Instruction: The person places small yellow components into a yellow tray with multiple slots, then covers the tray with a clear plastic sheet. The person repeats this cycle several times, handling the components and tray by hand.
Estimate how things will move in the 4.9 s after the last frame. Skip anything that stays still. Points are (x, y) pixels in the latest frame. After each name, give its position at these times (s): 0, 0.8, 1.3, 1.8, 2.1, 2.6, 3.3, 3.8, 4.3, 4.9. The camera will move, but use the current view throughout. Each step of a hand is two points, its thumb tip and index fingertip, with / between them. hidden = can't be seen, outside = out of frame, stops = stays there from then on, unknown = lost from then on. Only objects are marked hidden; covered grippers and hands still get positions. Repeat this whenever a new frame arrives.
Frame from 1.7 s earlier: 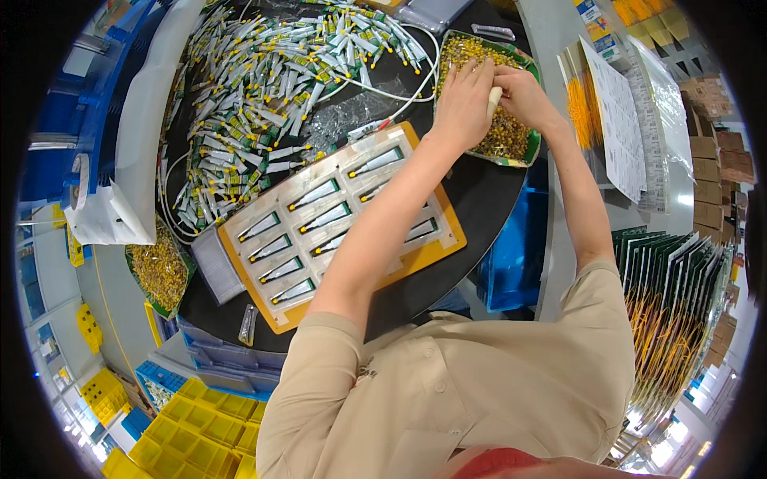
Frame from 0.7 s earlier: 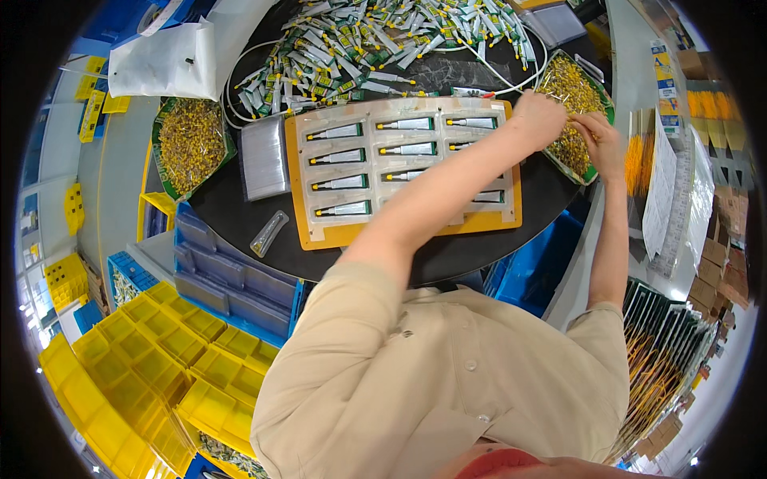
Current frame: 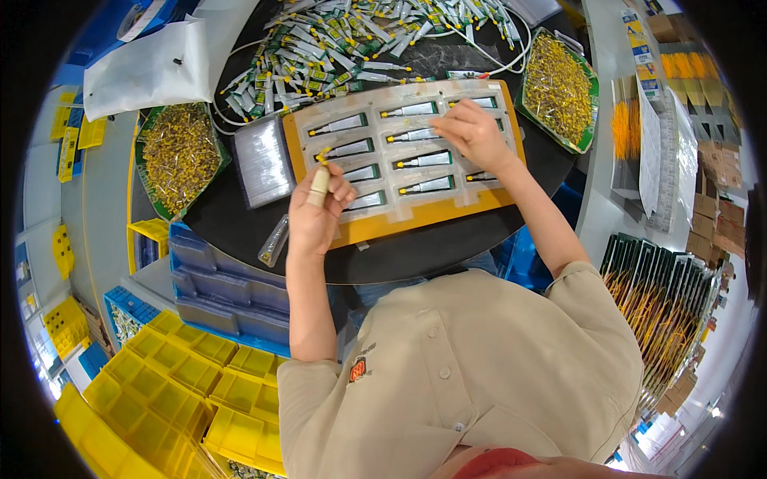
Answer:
bunch of yellow-capped nozzles: (324, 160) (440, 168) (443, 131) (406, 191) (347, 204) hidden hidden hidden hidden hidden
left hand: (325, 167)/(340, 171) (428, 176)/(430, 167) (436, 146)/(439, 140) (398, 204)/(399, 195) (334, 221)/(333, 218) (144, 157)/(138, 155) (327, 141)/(333, 124) (356, 129)/(357, 119) (356, 129)/(352, 125) (396, 214)/(403, 192)
right hand: (437, 129)/(435, 121) (479, 112)/(479, 102) (502, 151)/(500, 140) (418, 194)/(409, 185) (368, 194)/(362, 190) (360, 128)/(357, 123) (370, 188)/(367, 179) (440, 172)/(438, 161) (507, 175)/(504, 164) (445, 162)/(440, 155)

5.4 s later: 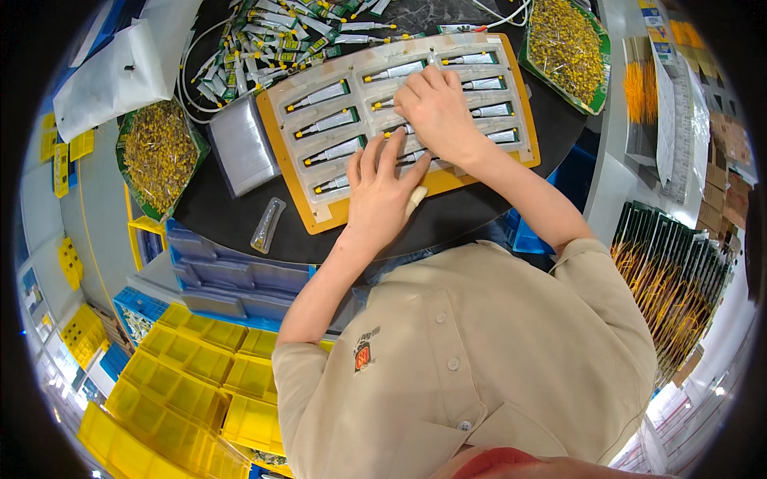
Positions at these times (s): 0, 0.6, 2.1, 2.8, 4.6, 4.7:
white printed backing card: (666, 114) (666, 114) (662, 101) (665, 86) (405, 144) (405, 144)
left hand: (418, 188)/(428, 159) (395, 142)/(395, 103) (426, 145)/(438, 124) (420, 147)/(413, 119) unknown
right hand: (402, 107)/(403, 102) (481, 61)/(481, 54) (646, 92)/(646, 100) (668, 120)/(672, 114) (577, 146)/(580, 133) (601, 125)/(603, 116)

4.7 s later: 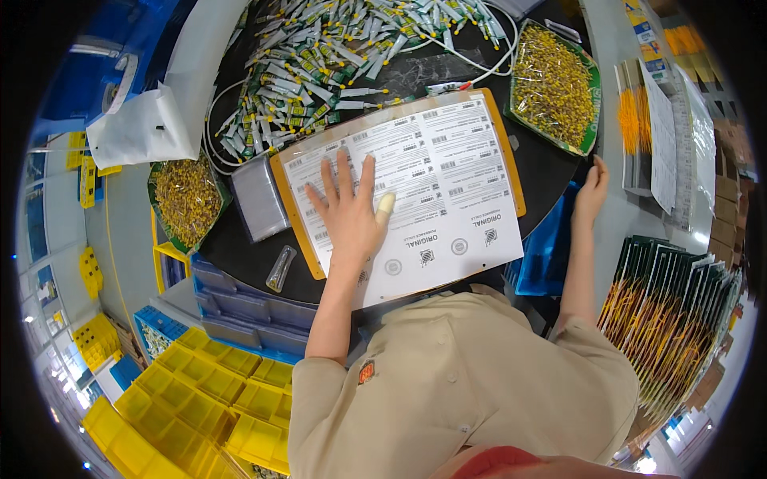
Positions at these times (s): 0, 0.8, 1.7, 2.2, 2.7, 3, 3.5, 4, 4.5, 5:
yellow slotted tray: (398, 180) (278, 218) outside stops
yellow slotted tray: hidden (532, 41) (400, 178) stops
white printed backing card: (407, 198) (263, 217) hidden hidden outside outside outside outside outside hidden
white printed backing card: hidden (549, 43) (418, 199) (391, 241) (737, 340) (712, 320) (685, 411) hidden hidden hidden
green tray of yellow nozzles: (555, 86) (472, 207) (189, 201) stops
stack of clear plastic blisters: hidden (542, 100) (272, 228) stops
clear blister with nozzle: (282, 268) (173, 212) hidden hidden hidden hidden hidden hidden hidden hidden
single clear blister: (562, 30) (562, 178) (231, 255) stops
small bunch of clear blisters: hidden hidden hidden hidden (274, 258) (279, 267) (383, 250) (328, 223) (343, 257) (360, 257)
right hand: (594, 164)/(597, 155) (477, 287)/(479, 291) (451, 176)/(445, 147) (341, 244)/(318, 258) unknown

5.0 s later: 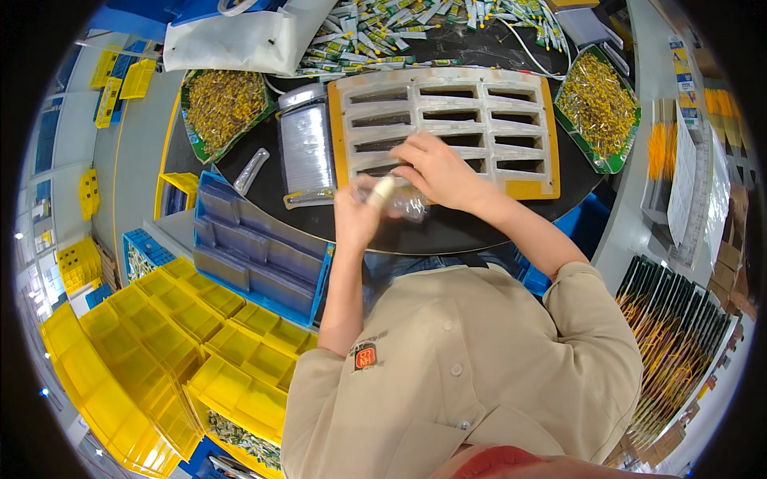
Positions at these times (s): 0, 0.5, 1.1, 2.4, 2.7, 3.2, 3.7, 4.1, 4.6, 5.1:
small bunch of clear blisters: (393, 198) (431, 152) (445, 198) (490, 161) (489, 165) (509, 165) hidden hidden hidden hidden
silver and green glue tube: hidden hidden hidden hidden hidden hidden (511, 15) (522, 93) (512, 94) (512, 94)
silver and green glue tube: hidden hidden hidden hidden hidden hidden hidden hidden (428, 18) (407, 101)
silver and green glue tube: hidden hidden hidden hidden hidden hidden hidden hidden (482, 17) (453, 91)
left hand: (393, 183)/(390, 191) (432, 133)/(431, 140) (444, 180)/(443, 185) (499, 148)/(498, 150) (491, 143)/(485, 155) (472, 117)/(458, 80) (517, 142)/(511, 92) (463, 20)/outside (417, 24)/(427, 15) (386, 118)/(396, 108)
right hand: (396, 163)/(395, 154) (448, 101)/(445, 84) (462, 144)/(463, 131) (514, 124)/(514, 117) (513, 148)/(513, 140) (527, 165)/(529, 157) (520, 26)/(516, 21) (536, 100)/(529, 90) (483, 20)/(488, 15) (451, 41)/(449, 28)

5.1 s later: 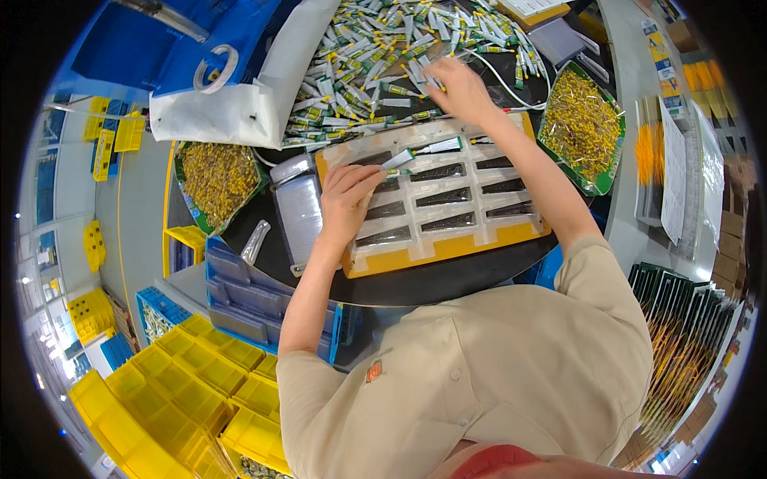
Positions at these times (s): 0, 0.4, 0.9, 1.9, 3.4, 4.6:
silver and green glue tube: (393, 163) (389, 237) stops
silver and green glue tube: (436, 147) (436, 147) (376, 178) hidden hidden hidden
silver and green glue tube: (429, 79) (391, 134) (370, 162) stops
left hand: (375, 184)/(383, 173) (376, 247)/(385, 235) (371, 248)/(377, 230) (370, 184)/(368, 160) (431, 167)/(448, 149) (447, 227)/(464, 214)
right hand: (428, 88)/(425, 74) (397, 131)/(393, 122) (408, 181)/(408, 170) (453, 186)/(447, 177) (525, 175)/(524, 170) (536, 177)/(529, 172)

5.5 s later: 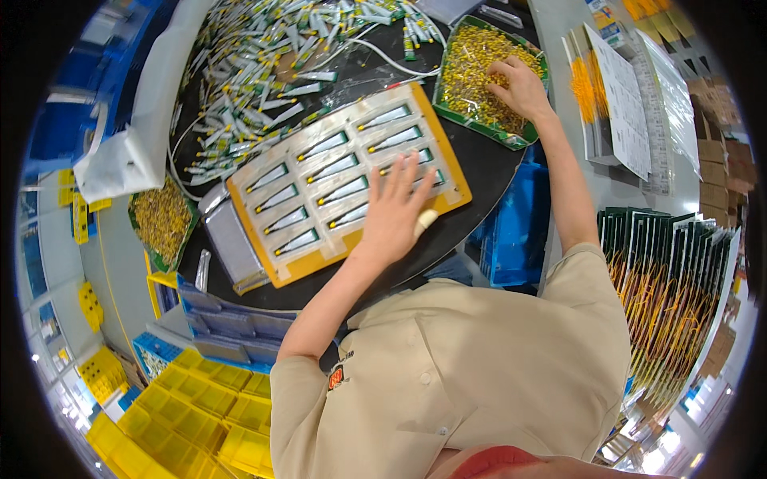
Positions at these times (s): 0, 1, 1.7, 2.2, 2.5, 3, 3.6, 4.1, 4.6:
bunch of yellow-capped nozzles: hidden (491, 66) (367, 142) (280, 176) (270, 171) (335, 181) (329, 172) (316, 211) (298, 246)
left hand: (422, 211)/(429, 169) (494, 78)/(492, 55) (353, 155)/(360, 143) (273, 191)/(273, 179) (259, 184)/(260, 170) (320, 190)/(320, 182) (316, 182)/(319, 172) (309, 224)/(309, 218) (299, 256)/(294, 248)
right hand: (491, 84)/(494, 70) (530, 63)/(528, 57) (372, 141)/(366, 134) (338, 150)/(337, 142) (354, 155)/(346, 148) (402, 116)/(394, 104) (421, 160)/(413, 150) (331, 195)/(321, 186) (298, 198)/(293, 192)

